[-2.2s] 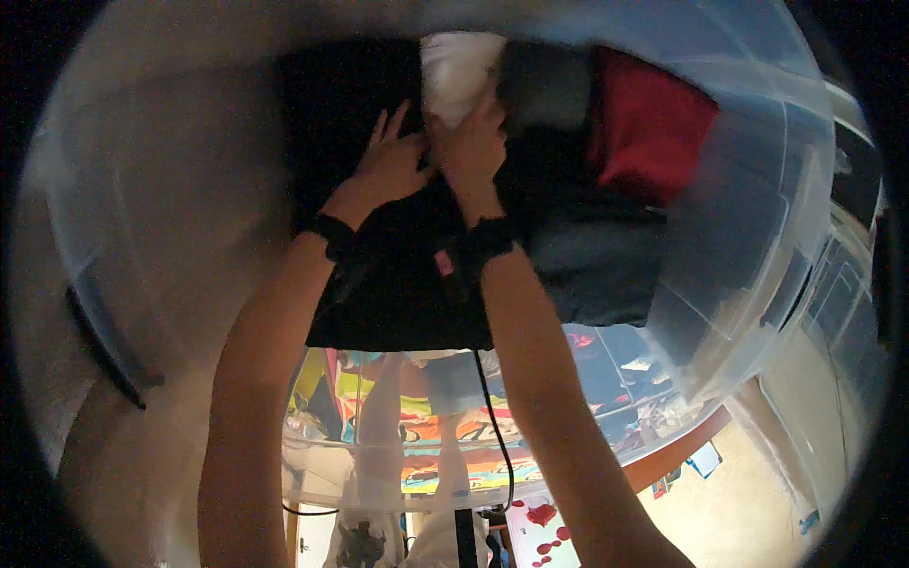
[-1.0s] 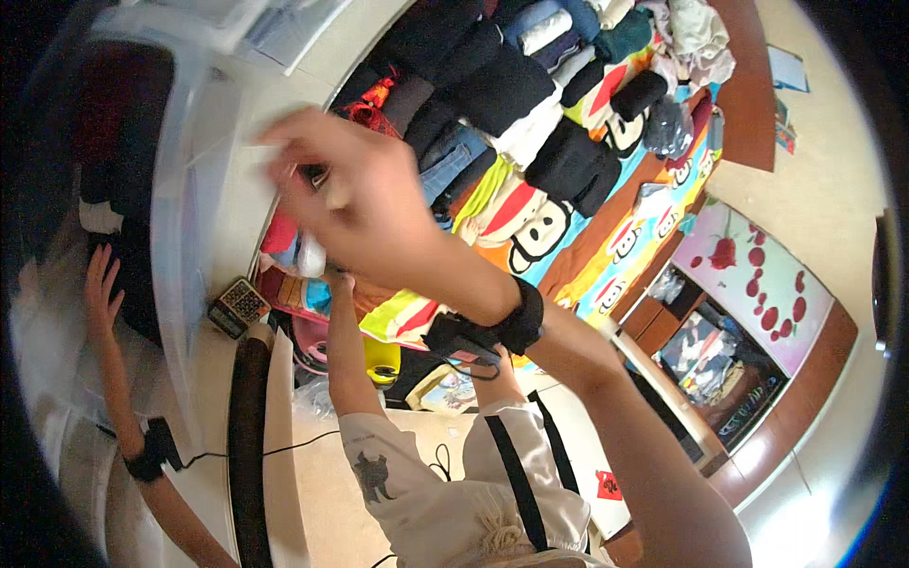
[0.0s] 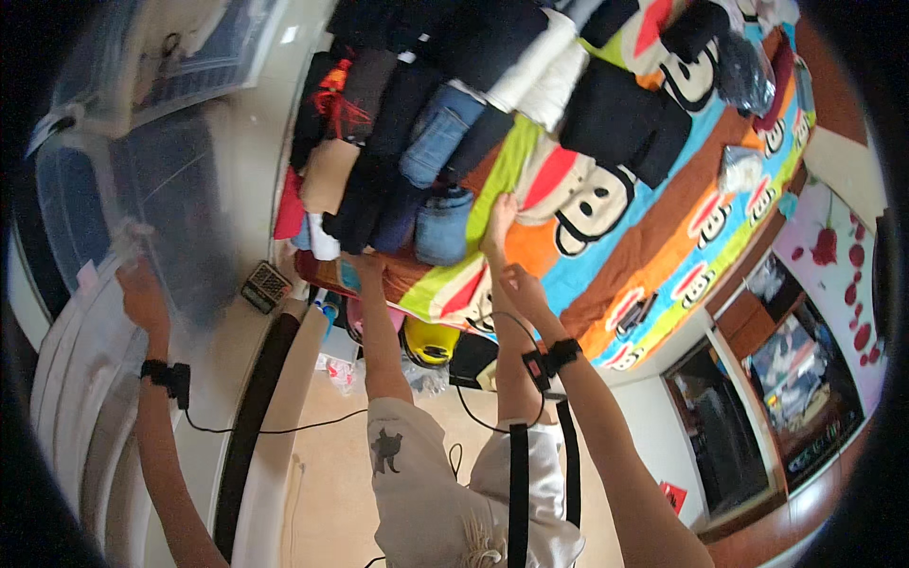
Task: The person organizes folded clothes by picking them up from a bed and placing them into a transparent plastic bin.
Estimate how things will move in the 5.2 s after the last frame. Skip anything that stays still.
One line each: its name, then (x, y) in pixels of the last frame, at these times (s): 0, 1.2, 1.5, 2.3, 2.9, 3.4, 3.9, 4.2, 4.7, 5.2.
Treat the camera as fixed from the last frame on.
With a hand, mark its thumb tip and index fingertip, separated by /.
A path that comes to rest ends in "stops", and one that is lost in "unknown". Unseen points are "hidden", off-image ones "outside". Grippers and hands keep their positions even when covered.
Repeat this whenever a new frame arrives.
white rolled garment: (155, 216) (155, 216) (161, 213) (134, 252) (168, 325) (436, 313) (525, 204) (532, 169) (525, 162) (503, 171)
left hand: (142, 264)/(120, 265) (180, 239)/(174, 240) (177, 217)/(177, 225) (135, 258)/(139, 266) (264, 411)/(194, 326) (443, 349)/(443, 278) (536, 226)/(515, 184) (542, 181)/(521, 145) (528, 191)/(503, 153) (383, 191)/(369, 173)
right hand: (499, 278)/(505, 270) (124, 185)/(126, 165) (133, 179)/(137, 168) (132, 183)/(133, 170) (245, 340)/(289, 266) (492, 298)/(465, 290) (566, 192)/(548, 189) (568, 160)/(560, 161) (523, 145)/(559, 141) (519, 137)/(553, 126)

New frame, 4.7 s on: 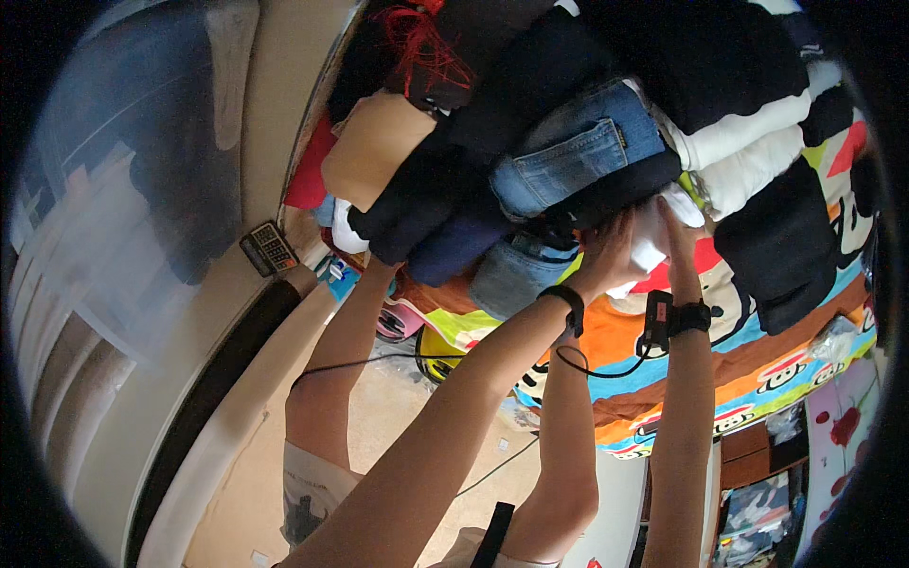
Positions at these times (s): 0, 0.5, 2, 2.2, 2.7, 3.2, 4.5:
white rolled garment: (653, 234) (631, 250) (439, 202) (439, 202) (439, 202) (439, 202) hidden
beige rolled garment: (376, 149) (376, 149) (600, 85) (592, 92) (600, 113) stops
black rolled garment: (359, 74) (359, 74) (359, 74) (359, 74) (375, 101) (398, 94) (94, 446)
black rolled garment: hidden hidden (423, 141) (423, 141) (429, 132) (459, 129) (93, 508)
left hand: (637, 268)/(631, 206) (452, 203)/(440, 167) (605, 96)/(575, 46) (600, 116)/(570, 50) (381, 124)/(355, 94) (411, 118)/(373, 83) (114, 472)/(106, 394)
right hand: (653, 202)/(689, 213) (670, 205)/(714, 214) (603, 63)/(648, 72) (593, 87)/(642, 82) (441, 152)/(463, 126) (429, 150)/(482, 111) (123, 547)/(75, 460)

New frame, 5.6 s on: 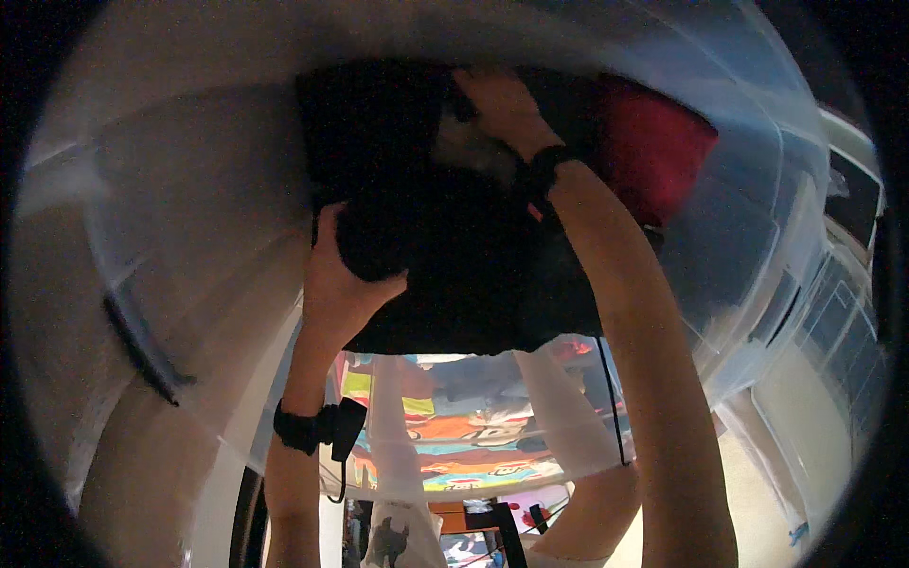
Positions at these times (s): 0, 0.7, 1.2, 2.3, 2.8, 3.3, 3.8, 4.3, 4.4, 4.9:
black rolled garment: (375, 234) (400, 237) (397, 169) (465, 147) (475, 141) (484, 113) (500, 109) (708, 248) hidden hidden
black rolled garment: (476, 97) (480, 91) (480, 79) (498, 77) (498, 77) (498, 77) (498, 77) (498, 77) hidden hidden
left hand: (404, 275)/(347, 201) (421, 287)/(373, 204) (424, 211)/(353, 139) (459, 158)/(477, 116) (455, 152)/(475, 119) (472, 104)/(506, 70) (463, 124)/(493, 85) (450, 449)/(462, 406) (425, 435)/(439, 399) (371, 355)/(446, 334)
right hand: (476, 100)/(454, 66) (474, 104)/(462, 65) (479, 96)/(466, 48) (487, 171)/(491, 148) (493, 170)/(492, 142) (490, 164)/(487, 140) (467, 165)/(473, 144) (675, 478)/(679, 463) (634, 527)/(639, 515) outside

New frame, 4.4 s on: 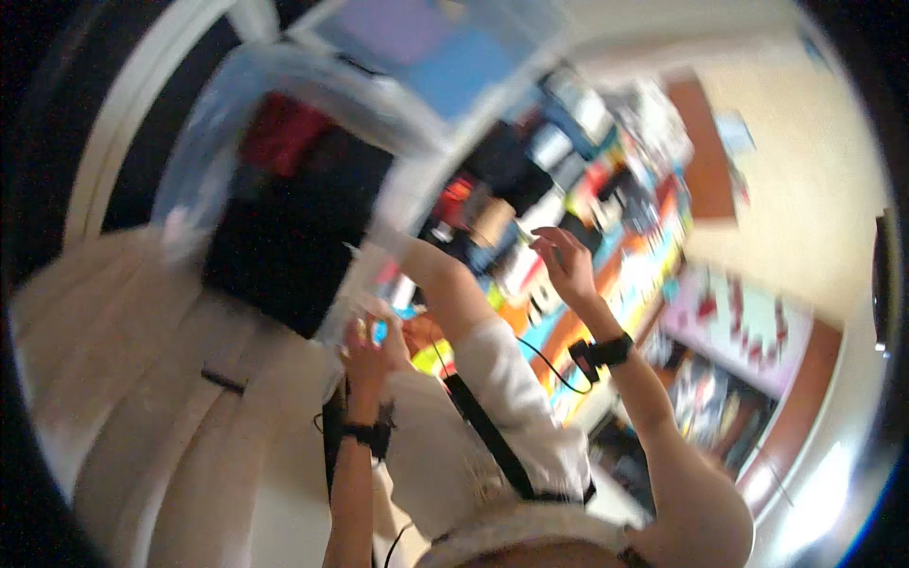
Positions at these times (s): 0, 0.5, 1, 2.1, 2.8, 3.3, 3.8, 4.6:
left hand: (378, 330)/(361, 308) (335, 326)/(336, 283) (422, 357)/(410, 340) (572, 322)/(560, 320) (582, 371)/(574, 365) (630, 396)/(624, 386) (586, 425)/(578, 418) (551, 405)/(546, 401)
right hand: (544, 238)/(542, 226) (574, 435)/(572, 433) (546, 464)/(540, 467) (634, 397)/(627, 397) (636, 391)/(633, 389) (634, 378)/(630, 376) (655, 340)/(652, 339) (645, 324)/(644, 319)

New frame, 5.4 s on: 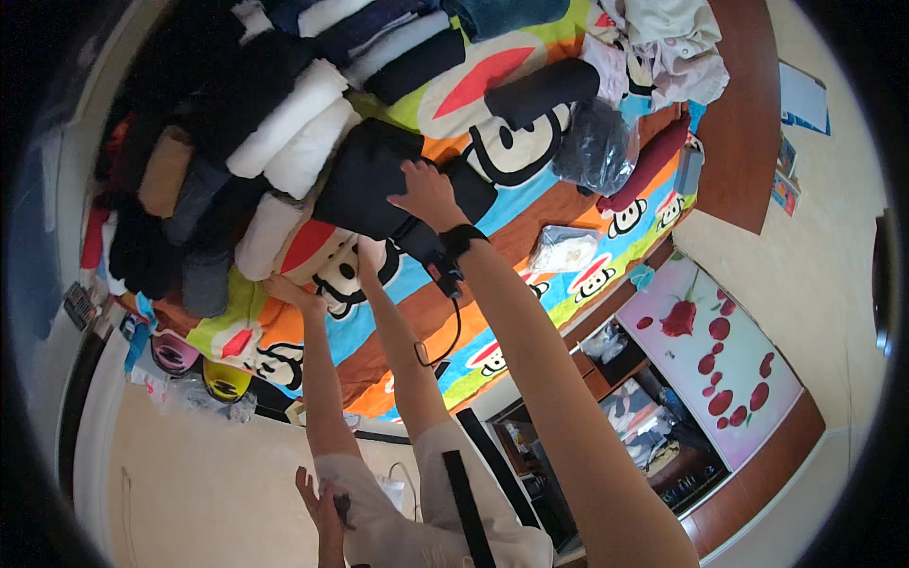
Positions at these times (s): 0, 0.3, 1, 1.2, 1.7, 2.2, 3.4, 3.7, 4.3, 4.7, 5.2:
large folded black garment: (369, 177) (393, 178) (362, 189) (387, 191) (364, 356) (282, 562) hidden hidden hidden hidden hidden
left hand: (327, 484)/(304, 468) (348, 459)/(303, 439) (311, 462)/(256, 444) (327, 453)/(278, 426) (337, 447)/(294, 424) (252, 546)/(239, 491) (79, 487)/(77, 449) unknown
right hand: (390, 200)/(408, 174) (392, 182)/(414, 125) (374, 175)/(385, 157) (407, 181)/(418, 146) (404, 362)/(409, 298) outside/(294, 519) unknown

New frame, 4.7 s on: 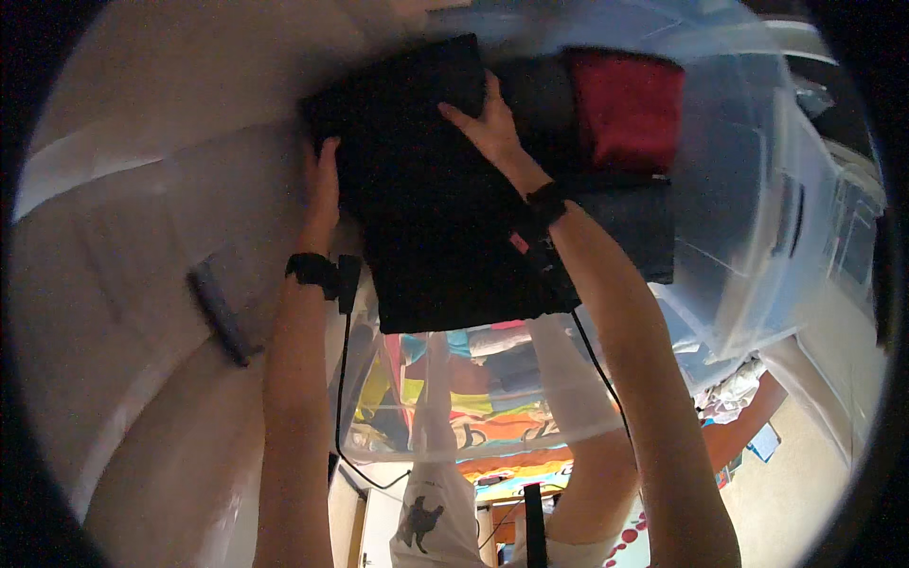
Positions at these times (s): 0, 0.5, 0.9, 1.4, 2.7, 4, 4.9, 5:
large folded black garment: (405, 128) (416, 115) (408, 112) (473, 174) hidden hidden hidden hidden
small folded black garment: (610, 427) (610, 427) (610, 427) (610, 427) (610, 427) (610, 427) (626, 447) (634, 466)
left hand: (328, 140)/(324, 138) (355, 120)/(314, 92) (387, 118)/(371, 84) (496, 205)/(478, 150) (551, 486)/(569, 469) (572, 430)/(561, 420) (619, 454)/(624, 436) (623, 480)/(635, 469)
right hand: (444, 108)/(485, 75) (448, 119)/(492, 85) (418, 117)/(430, 72) (746, 366)/(748, 343) (505, 540)/(499, 536) (551, 528)/(554, 522) (554, 523)/(561, 517) (566, 523)/(570, 518)

